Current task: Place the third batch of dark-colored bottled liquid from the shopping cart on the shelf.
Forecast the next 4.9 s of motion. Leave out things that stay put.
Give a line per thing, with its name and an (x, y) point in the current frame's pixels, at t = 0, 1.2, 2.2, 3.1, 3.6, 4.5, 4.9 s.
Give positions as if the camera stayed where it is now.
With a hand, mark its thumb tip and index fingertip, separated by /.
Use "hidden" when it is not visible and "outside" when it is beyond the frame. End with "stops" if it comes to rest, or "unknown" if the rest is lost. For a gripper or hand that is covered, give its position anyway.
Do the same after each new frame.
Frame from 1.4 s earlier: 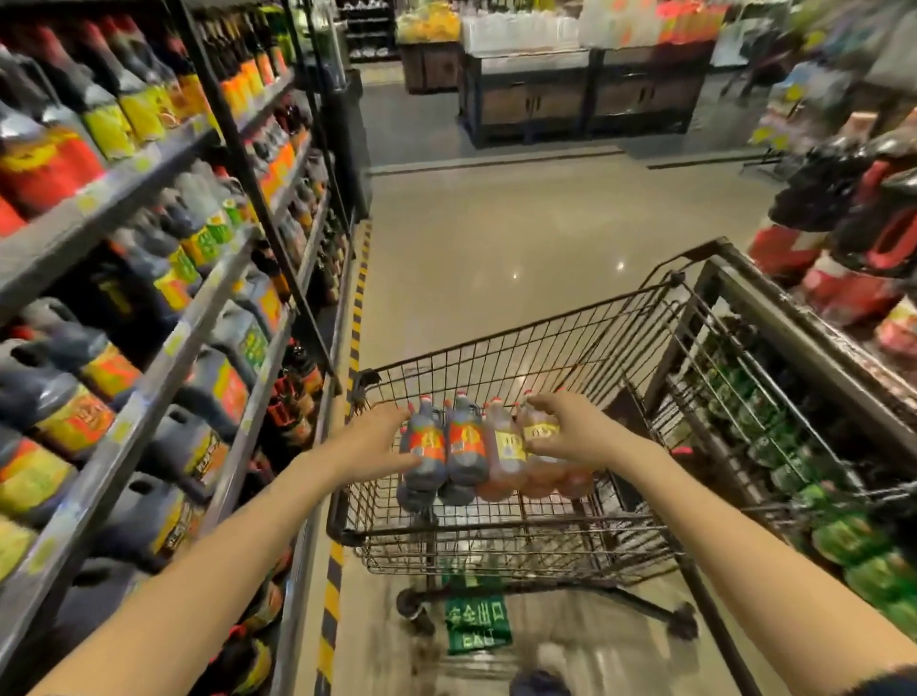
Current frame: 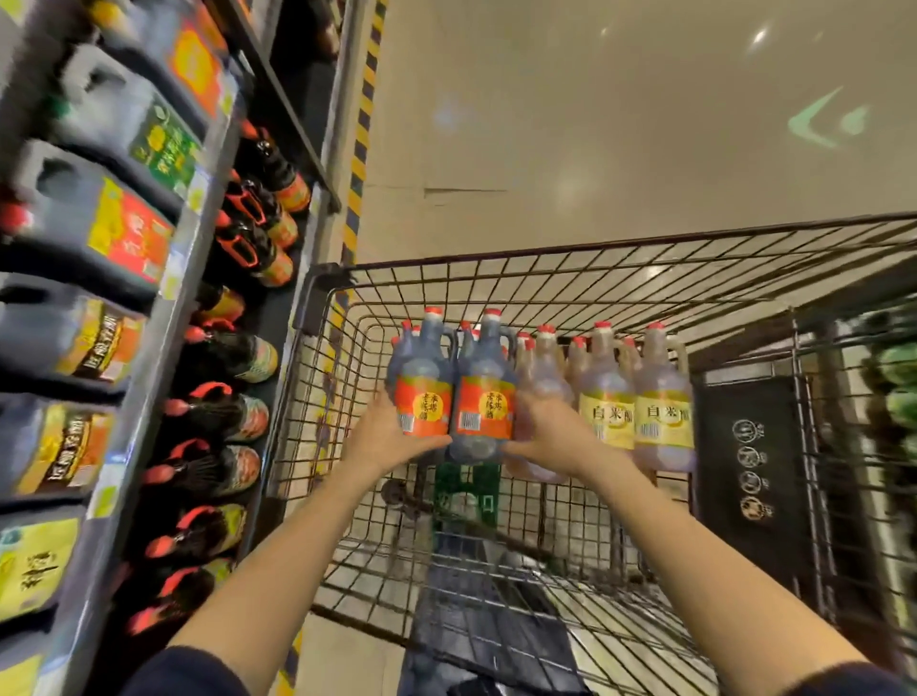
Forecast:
dark vinegar bottle, red label with yellow circle: (423, 390) (384, 413) (354, 394) hidden hidden hidden hidden
left hand: (456, 443)/(411, 410) (402, 436)/(388, 425) (374, 427)/(366, 409) unknown
right hand: (493, 446)/(502, 406) (460, 425)/(500, 402) (454, 424)/(479, 412) unknown

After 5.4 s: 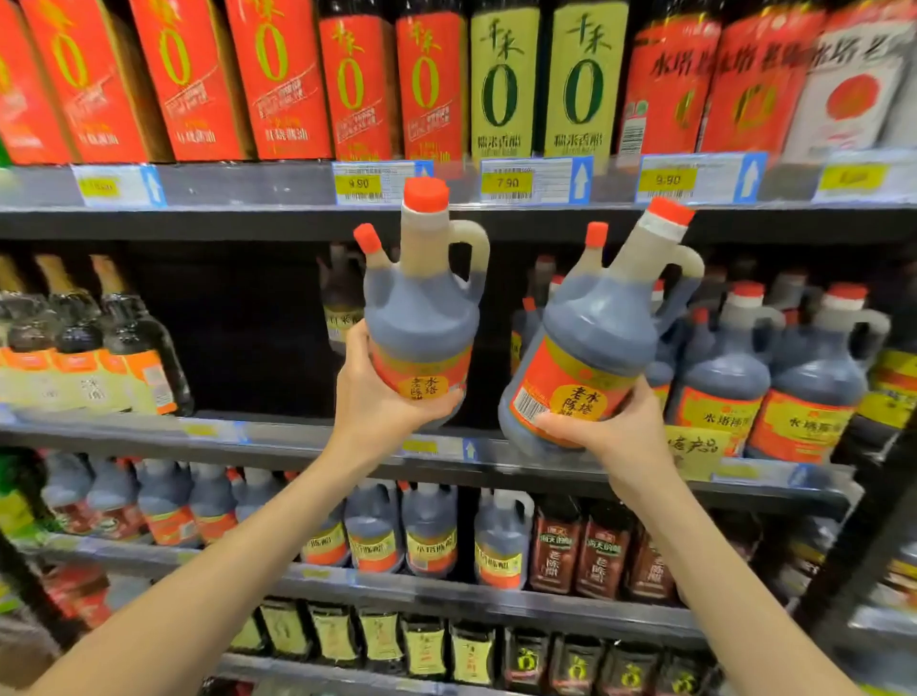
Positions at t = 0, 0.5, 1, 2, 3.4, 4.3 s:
dark vinegar bottle, red label with yellow circle: (421, 319) (457, 348) (479, 366) (473, 364) (491, 344) (486, 312)
dark vinegar bottle, red label with yellow circle: (590, 344) (594, 357) (603, 371) (572, 352) (562, 355) (457, 348)
left hand: (458, 391)/(396, 321) (466, 401)/(428, 329) (477, 412)/(456, 349) (469, 352)/(463, 328) (487, 328)/(481, 314) (460, 370)/(468, 329)
right hand: (530, 428)/(577, 360) (536, 427)/(582, 373) (537, 433)/(593, 388) (521, 419)/(565, 377) (503, 416)/(563, 375) (438, 407)/(482, 350)

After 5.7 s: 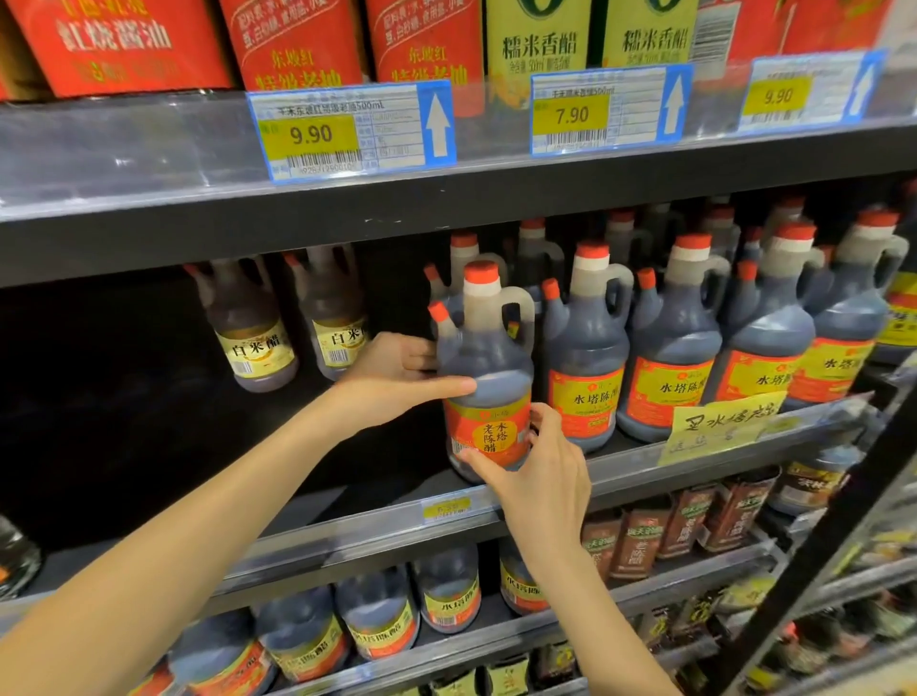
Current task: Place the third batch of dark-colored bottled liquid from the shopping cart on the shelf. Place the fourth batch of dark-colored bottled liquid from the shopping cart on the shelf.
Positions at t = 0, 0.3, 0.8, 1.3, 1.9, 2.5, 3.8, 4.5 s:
left hand: (478, 388)/(475, 353) (477, 381)/(476, 357) (477, 367)/(479, 344) (481, 406)/(465, 346) (446, 496)/(436, 416) outside/(524, 601) unknown
right hand: (462, 452)/(529, 405) (464, 442)/(527, 424) (471, 421)/(533, 405) (488, 420)/(541, 408) (575, 504)/(578, 438) outside/(730, 594) unknown

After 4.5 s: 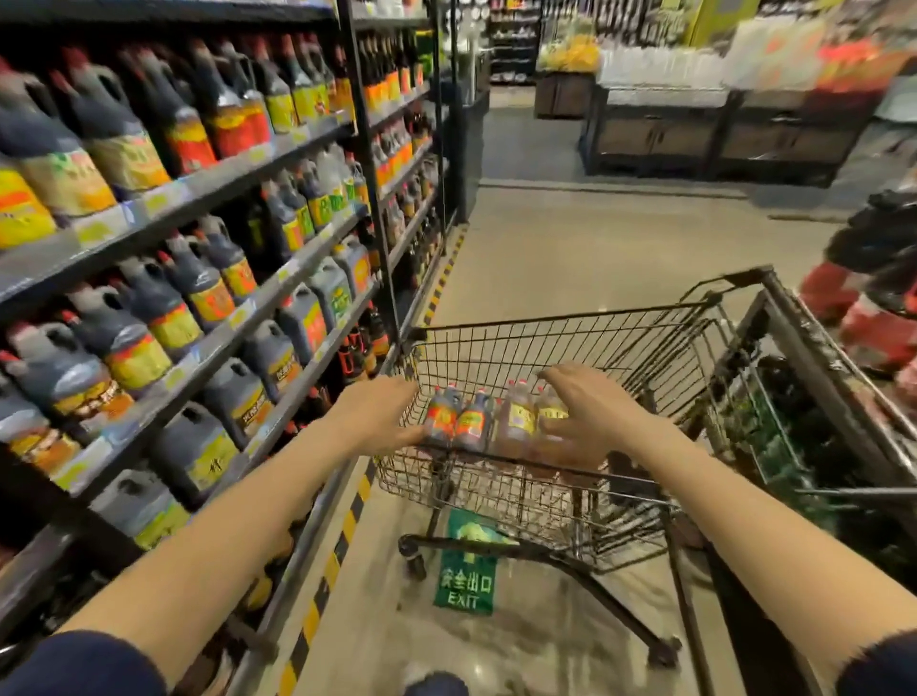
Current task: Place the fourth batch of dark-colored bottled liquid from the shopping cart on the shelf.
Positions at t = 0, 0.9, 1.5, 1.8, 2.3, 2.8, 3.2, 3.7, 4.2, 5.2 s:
dark vinegar bottle, red label with yellow circle: (443, 416) (443, 416) (442, 415) (441, 426) (440, 429) (435, 422) (428, 406) (421, 411) (404, 372) outside
dark vinegar bottle, red label with yellow panel: (474, 422) (474, 422) (472, 425) (472, 434) (473, 438) (476, 452) (474, 456) (473, 452) (466, 397) (147, 354)
left hand: (437, 423)/(422, 378) (435, 377)/(427, 363) (447, 413)/(431, 409) (457, 424)/(444, 424) (454, 429)/(440, 432) (448, 405)/(436, 421) (436, 390)/(433, 402) (431, 402)/(426, 404) (423, 356)/(412, 368) (5, 497)/outside
right hand: (532, 418)/(534, 366) (475, 365)/(488, 348) (471, 393)/(477, 383) (469, 406)/(476, 395) (473, 415)/(477, 405) (465, 431)/(472, 436) (447, 432)/(476, 439) (447, 428)/(463, 436) (444, 377)/(456, 381) (138, 441)/(127, 379)

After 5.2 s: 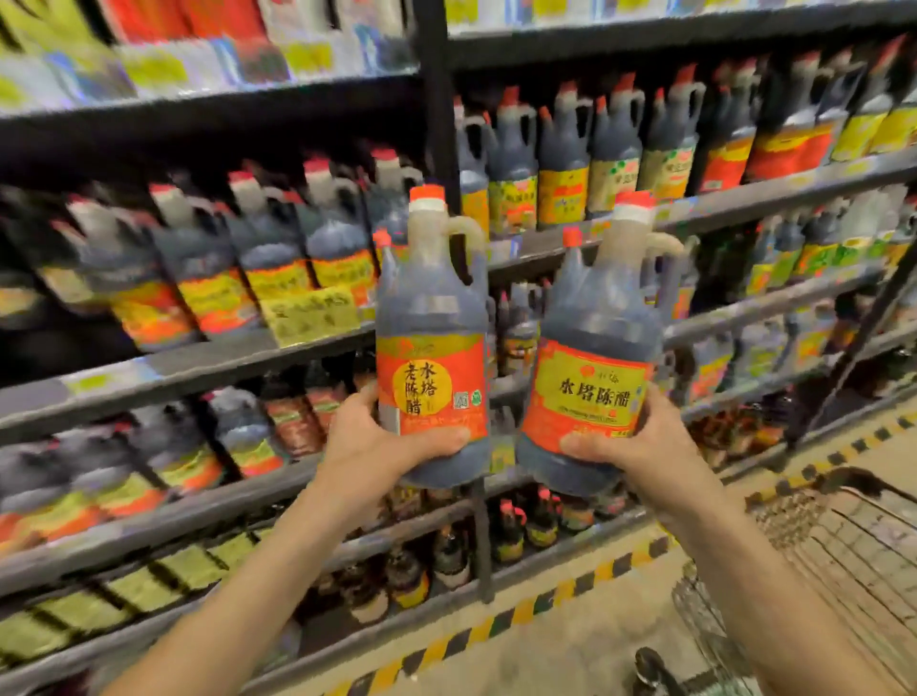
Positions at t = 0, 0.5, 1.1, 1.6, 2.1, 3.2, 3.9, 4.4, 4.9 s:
dark vinegar bottle, red label with yellow circle: (431, 352) outside outside outside (29, 298) (25, 295) (48, 292) (83, 279) (56, 274)
dark vinegar bottle, red label with yellow panel: (595, 359) (224, 328) (33, 263) (49, 263) (86, 280) (80, 281) (91, 286) (98, 290) (86, 295)
left hand: (480, 434)/(438, 386) (90, 504)/outside outside outside (37, 353)/(19, 300) (8, 318)/(34, 278) (52, 303)/(46, 268) (79, 283)/(86, 264) (36, 262)/(24, 248)
right hand: (571, 460)/(584, 388) (214, 485)/(237, 375) (19, 383)/(55, 301) (1, 361)/(61, 292) (41, 358)/(77, 306) outside/(105, 312) (15, 355)/(96, 314) (13, 359)/(108, 320) (9, 371)/(99, 324)

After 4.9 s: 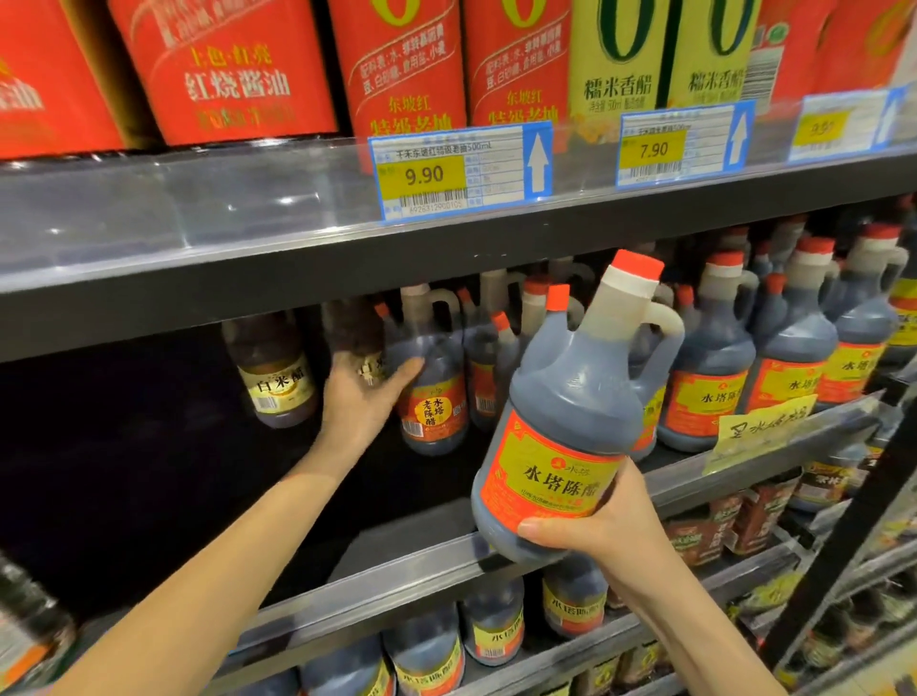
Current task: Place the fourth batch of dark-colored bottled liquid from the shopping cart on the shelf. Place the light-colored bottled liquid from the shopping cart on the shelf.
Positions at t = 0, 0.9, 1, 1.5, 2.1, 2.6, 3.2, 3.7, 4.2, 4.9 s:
dark vinegar bottle, red label with yellow circle: (427, 373) (411, 335) (411, 335) (411, 335) (411, 335) (411, 335) (411, 335) (411, 335) (411, 335) hidden
dark vinegar bottle, red label with yellow panel: (569, 419) (477, 423) (463, 425) (455, 421) (457, 421) (457, 404) (452, 397) (454, 406) (479, 429) hidden
left hand: (425, 360)/(390, 340) (497, 480)/(479, 388) (486, 474)/(455, 386) (467, 441)/(460, 388) (459, 426)/(454, 393) (469, 418)/(440, 365) (460, 407)/(438, 363) (447, 453)/(418, 398) (577, 591)/(539, 503) outside
right hand: (524, 546)/(536, 451) (464, 511)/(481, 428) (453, 511)/(476, 426) (456, 496)/(504, 457) (438, 505)/(493, 433) (443, 467)/(499, 442) (451, 452)/(496, 421) (474, 465)/(509, 454) (678, 569)/(662, 497) outside

